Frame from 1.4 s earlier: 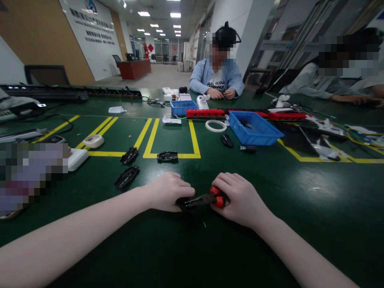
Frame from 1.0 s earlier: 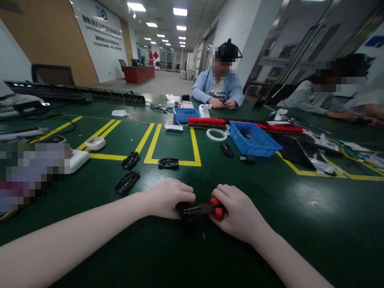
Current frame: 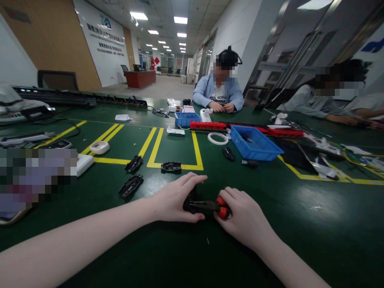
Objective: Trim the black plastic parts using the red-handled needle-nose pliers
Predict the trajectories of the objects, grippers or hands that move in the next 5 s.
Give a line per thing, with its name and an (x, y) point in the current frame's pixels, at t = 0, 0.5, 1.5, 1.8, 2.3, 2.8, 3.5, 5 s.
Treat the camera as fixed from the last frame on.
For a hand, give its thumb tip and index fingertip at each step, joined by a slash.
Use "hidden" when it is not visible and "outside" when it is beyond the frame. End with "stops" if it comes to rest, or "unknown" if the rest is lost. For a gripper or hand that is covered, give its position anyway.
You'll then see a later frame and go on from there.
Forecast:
red-handled needle-nose pliers: (220, 207) (219, 207) (221, 199) (226, 193) (223, 195) (225, 196) (225, 199) (230, 194)
black plastic part: (191, 202) (190, 202) (191, 197) (191, 201) (190, 198) (189, 200) (190, 209) (188, 201)
left hand: (201, 217)/(209, 178) (201, 220)/(210, 172) (203, 214)/(202, 182) (202, 217)/(201, 189) (202, 214)/(205, 186) (201, 215)/(202, 187) (200, 228)/(207, 197) (199, 218)/(196, 192)
right hand: (218, 209)/(220, 206) (218, 209)/(219, 205) (214, 201)/(219, 196) (218, 196)/(221, 187) (219, 199)/(218, 189) (221, 198)/(222, 191) (217, 202)/(218, 189) (235, 205)/(234, 188)

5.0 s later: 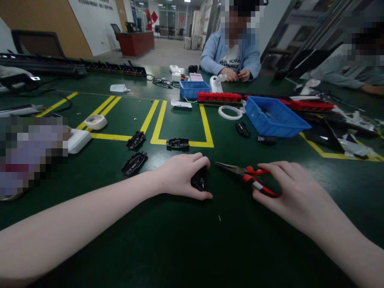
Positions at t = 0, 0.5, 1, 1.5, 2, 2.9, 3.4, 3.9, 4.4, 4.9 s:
red-handled needle-nose pliers: (248, 174) (256, 183) (249, 195) (244, 196) (241, 197) stops
black plastic part: (199, 180) (202, 184) stops
left hand: (213, 198)/(208, 171) (212, 199)/(211, 176) (211, 199)/(210, 177) stops
right hand: (254, 186)/(254, 168) (262, 194)/(258, 169) (255, 201)/(251, 181) (250, 204)/(245, 184) (244, 207)/(242, 185) (247, 206)/(241, 188) (248, 205)/(242, 188) (247, 206)/(243, 188) stops

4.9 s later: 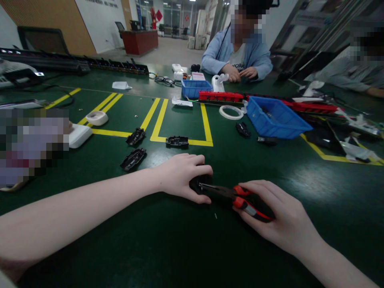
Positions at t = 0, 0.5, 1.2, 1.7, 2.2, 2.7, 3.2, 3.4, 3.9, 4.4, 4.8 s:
red-handled needle-nose pliers: (238, 196) (238, 197) (238, 200) (237, 200) (240, 197) (241, 197) (242, 197) (242, 197) (246, 200) stops
black plastic part: (199, 184) (199, 185) (198, 190) (195, 191) (196, 188) (199, 183) (200, 180) (202, 180) (202, 186) stops
left hand: (209, 201)/(209, 177) (208, 204)/(210, 177) (202, 203)/(215, 180) (199, 204)/(226, 177) (201, 199)/(229, 169) (208, 207)/(222, 157) (210, 202)/(209, 168) (211, 201)/(212, 169) (209, 208)/(215, 173) (209, 210)/(211, 176) (210, 210)/(211, 177)

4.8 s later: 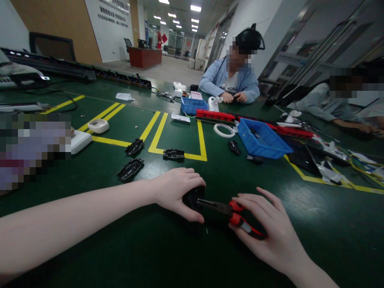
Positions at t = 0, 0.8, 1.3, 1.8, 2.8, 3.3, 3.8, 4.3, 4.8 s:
black plastic part: (194, 198) (194, 199) (194, 198) (193, 199) (194, 199) (195, 198) (193, 203) (193, 207) (194, 198)
left hand: (200, 224)/(203, 191) (200, 223)/(204, 191) (201, 224)/(204, 192) (200, 223)/(201, 195) (201, 225)/(207, 189) (201, 220)/(210, 183) (198, 228)/(205, 194) (197, 234)/(208, 200) (201, 227)/(206, 187)

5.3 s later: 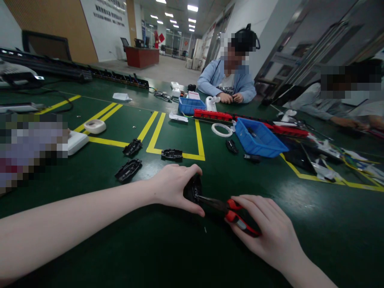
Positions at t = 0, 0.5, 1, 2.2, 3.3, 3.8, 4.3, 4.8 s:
red-handled needle-nose pliers: (231, 210) (232, 211) (234, 210) (237, 206) (238, 205) (237, 209) (237, 211) (238, 212)
black plastic part: (193, 190) (192, 190) (192, 192) (193, 194) (193, 197) stops
left hand: (204, 217)/(201, 176) (203, 218)/(199, 181) (203, 218)/(193, 182) (202, 209)/(189, 191) (202, 212)/(188, 194) (203, 213)/(189, 196) (201, 218)/(188, 198) (198, 214)/(195, 196)
right hand: (234, 216)/(233, 200) (236, 216)/(233, 200) (238, 216)/(236, 199) (242, 212)/(239, 195) (247, 211)/(237, 194) (242, 215)/(234, 196) (242, 217)/(236, 201) (242, 219)/(234, 202)

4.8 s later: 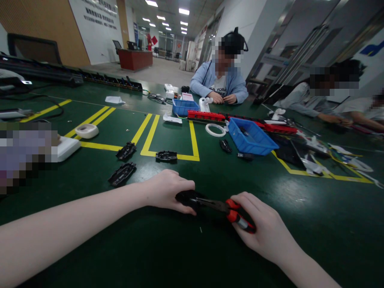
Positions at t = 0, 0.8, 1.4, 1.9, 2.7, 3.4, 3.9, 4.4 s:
red-handled needle-nose pliers: (232, 210) (232, 207) (233, 206) (234, 207) (234, 207) (233, 206) (236, 199) (235, 198)
black plastic part: (188, 199) (187, 200) (188, 200) (188, 199) (189, 197) (189, 197) (190, 194) (194, 193)
left hand: (193, 214)/(189, 196) (196, 215)/(188, 199) (196, 215)/(186, 199) (196, 215)/(186, 198) (195, 214)/(190, 195) (197, 216)/(186, 196) (195, 203)/(198, 189) (186, 190)/(203, 183)
right hand: (236, 216)/(228, 200) (237, 211)/(230, 197) (238, 209)/(231, 194) (239, 212)/(233, 197) (239, 212)/(232, 198) (237, 211)/(232, 197) (241, 205)/(235, 190) (239, 204)/(233, 190)

